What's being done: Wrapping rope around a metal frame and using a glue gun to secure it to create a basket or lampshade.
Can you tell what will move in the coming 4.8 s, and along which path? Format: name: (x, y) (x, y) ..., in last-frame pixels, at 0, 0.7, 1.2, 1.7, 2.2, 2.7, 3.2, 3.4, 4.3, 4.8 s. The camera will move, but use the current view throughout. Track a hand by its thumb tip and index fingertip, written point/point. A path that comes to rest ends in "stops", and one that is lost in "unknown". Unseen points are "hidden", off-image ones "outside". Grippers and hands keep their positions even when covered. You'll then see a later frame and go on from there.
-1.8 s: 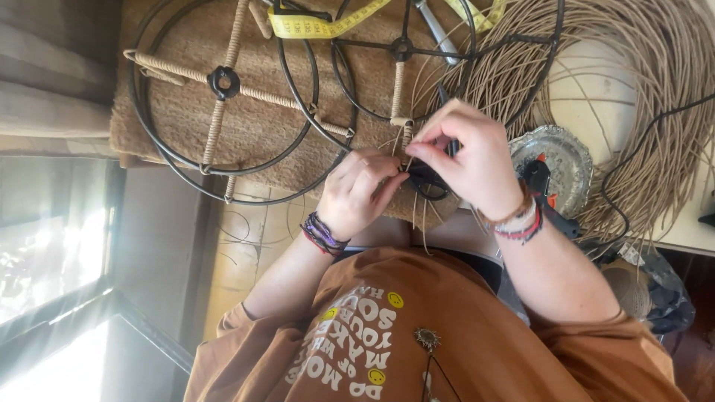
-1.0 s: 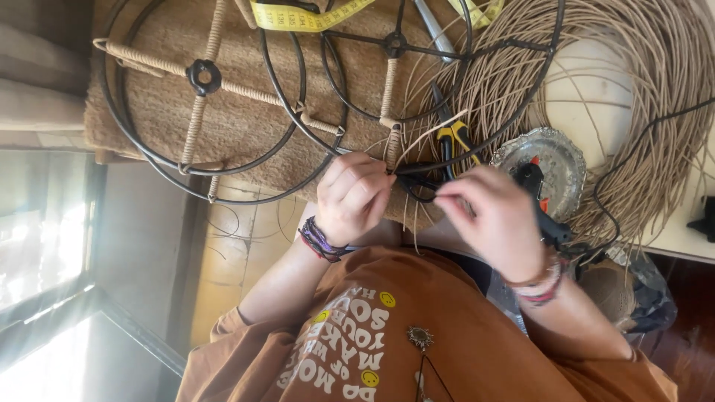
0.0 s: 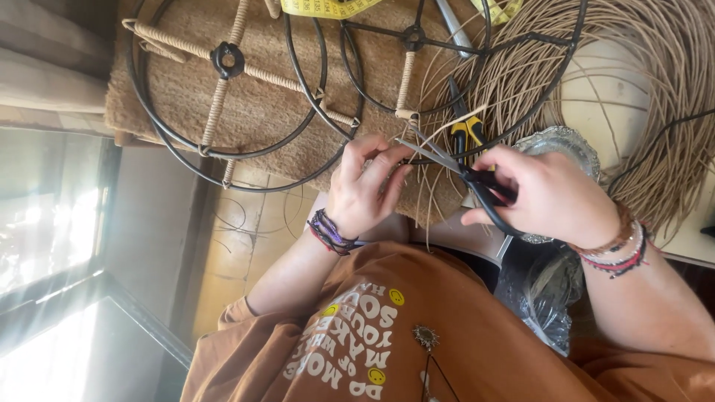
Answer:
black-handled scissors: (464, 172) (446, 164) (477, 166) (428, 181) (426, 187) stops
yellow and black pliers: (466, 125) (466, 125) (466, 125) (466, 125) (493, 134) (568, 214) (494, 175) (502, 171) (490, 160) (482, 159)
left hand: (403, 164)/(405, 147) (402, 166)/(406, 153) (403, 166)/(402, 153) (409, 167)/(406, 165) (410, 170)/(402, 176) (407, 173)/(403, 176) (412, 171)/(403, 176) (413, 172)/(404, 175) (411, 171)/(405, 153) (409, 170)/(421, 152)
right hand: (467, 222)/(483, 170) (449, 218)/(465, 153) (474, 213)/(489, 172) (433, 193)/(434, 184) (464, 179)/(493, 132) (593, 220)/(580, 186) (523, 166)/(512, 149) (524, 157)/(514, 148) (516, 148)/(508, 141) (516, 148)/(503, 131)

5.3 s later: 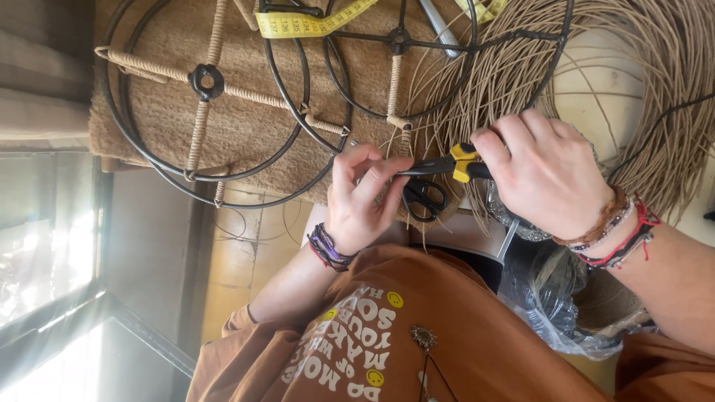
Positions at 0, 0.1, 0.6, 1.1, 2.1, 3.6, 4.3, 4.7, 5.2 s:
yellow and black pliers: (464, 163) (462, 163) (461, 160) (480, 160) (458, 126) stops
black hot glue gun: (543, 190) (543, 190) (543, 190) (543, 190) (543, 190) (562, 199) (565, 180) (499, 187) (507, 231)
black metal lampshade frame with one wrapped spoke: (398, 40) (397, 41) (395, 40) (397, 39) (397, 44) (413, 35) (402, 35) (397, 45) (401, 63)
left hand: (400, 173)/(404, 158) (400, 173)/(403, 158) (400, 174)/(401, 157) (399, 175)/(394, 147) (405, 176)/(388, 169) (403, 178)/(393, 186) (413, 182)/(404, 190) (405, 177)/(398, 197) (400, 179)/(395, 203)
right hand: (498, 144)/(488, 133) (498, 144)/(488, 132) (501, 142)/(492, 136) (511, 147)/(503, 127) (440, 180)/(437, 167) (576, 225)/(589, 197) (573, 204)/(547, 188) (511, 191)/(497, 167) (516, 233)/(512, 211)

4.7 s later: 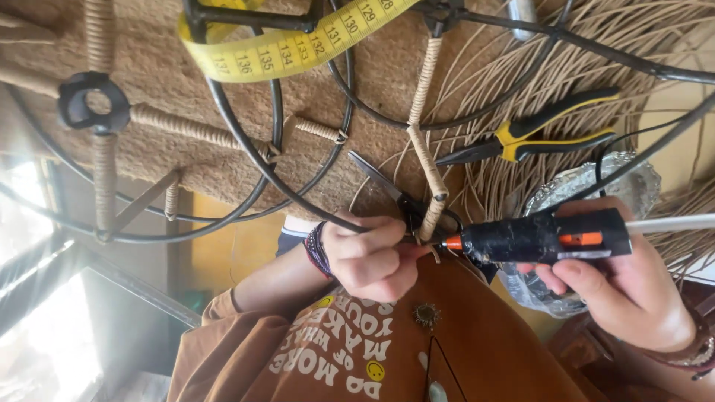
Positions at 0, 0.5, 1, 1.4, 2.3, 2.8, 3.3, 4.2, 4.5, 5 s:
black hot glue gun: (542, 238) (530, 265) (533, 268) (537, 270) (538, 270) (547, 267) (547, 273) (555, 281) (632, 319) (572, 222)
black metal lampshade frame with one wrapped spoke: (439, 13) (438, 35) (437, 40) (435, 43) (432, 41) (430, 40) (431, 38) (434, 32) (425, 49) (389, 97)
left hand: (423, 236)/(412, 267) (416, 238)/(406, 270) (411, 239)/(404, 272) (409, 235)/(403, 270) (412, 237)/(404, 270) (415, 237)/(406, 270) (418, 239)/(407, 271) (424, 238)/(412, 269) (420, 238)/(411, 265) (397, 224)/(388, 246)
right hand: (560, 263)/(550, 225) (547, 289)/(547, 256) (549, 288)/(554, 253) (546, 293)/(557, 254) (546, 293)/(553, 252) (557, 290)/(562, 250) (556, 291)/(561, 254) (560, 305)/(570, 262) (610, 325)/(663, 308) (578, 257)/(596, 244)

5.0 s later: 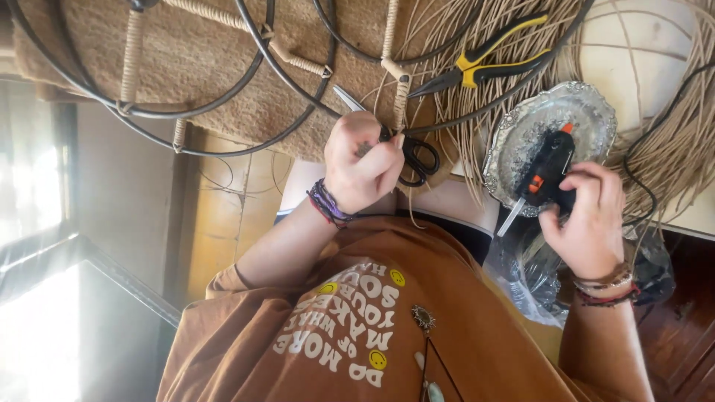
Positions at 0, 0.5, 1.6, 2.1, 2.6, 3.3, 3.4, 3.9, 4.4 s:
black hot glue gun: (549, 171) (546, 155) stops
left hand: (397, 137)/(389, 153) (394, 146)/(385, 160) (394, 158)/(387, 171) (396, 160)/(388, 171) (390, 146)/(397, 143) (386, 145)/(393, 138) (386, 144)/(393, 139) (386, 142)/(394, 143) (387, 163)/(397, 168)
right hand: (558, 205)/(571, 184) (418, 190)/(419, 158) (422, 172)/(400, 149) (423, 171)/(403, 148) (424, 164)/(405, 149) (433, 153)/(406, 132) (426, 158)/(403, 136) (432, 154)/(402, 130) (436, 143)/(400, 127)

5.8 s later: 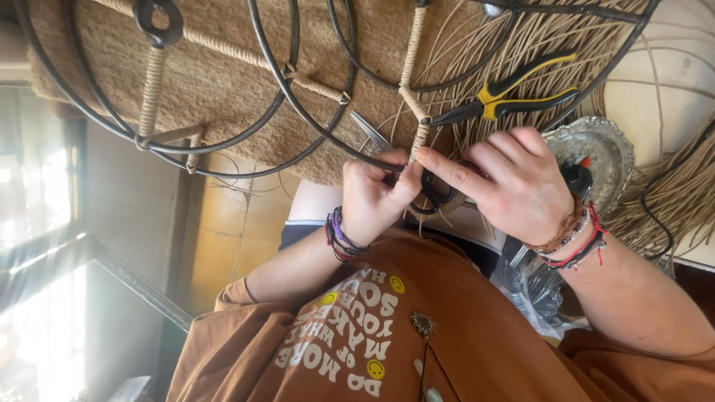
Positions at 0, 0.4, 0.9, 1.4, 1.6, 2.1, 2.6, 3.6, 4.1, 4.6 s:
left hand: (416, 168)/(411, 181) (416, 169)/(412, 181) (416, 169)/(412, 180) (416, 169)/(412, 181) (416, 169)/(412, 181) (415, 169)/(412, 181) (416, 169)/(411, 183) (416, 169)/(411, 184) (416, 169)/(411, 185) (412, 185)/(409, 192)

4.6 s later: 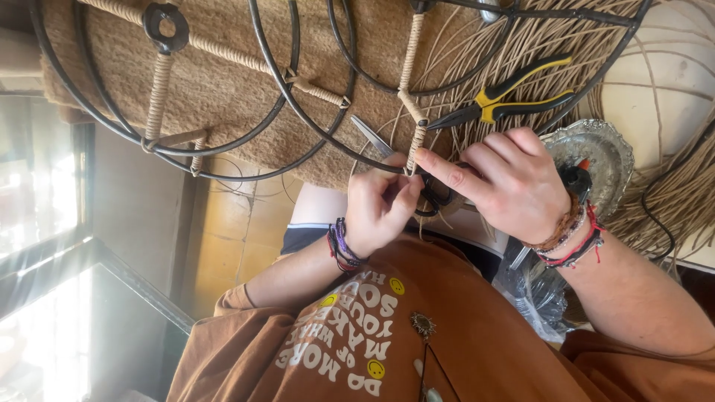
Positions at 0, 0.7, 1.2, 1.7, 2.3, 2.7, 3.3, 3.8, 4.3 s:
left hand: (413, 187)/(410, 194) (417, 171)/(415, 189) (416, 171)/(413, 190) (417, 169)/(417, 189) (419, 172)/(415, 191) (419, 172)/(416, 189) (423, 174)/(416, 194) (426, 174)/(422, 186) (426, 175)/(421, 191)
right hand: (461, 166)/(415, 143) (461, 166)/(416, 140) (461, 170)/(415, 140) (459, 168)/(415, 140) (462, 167)/(418, 141) (464, 173)/(420, 145) (476, 157)/(471, 119) (435, 161)/(437, 157) (439, 140)/(450, 143)

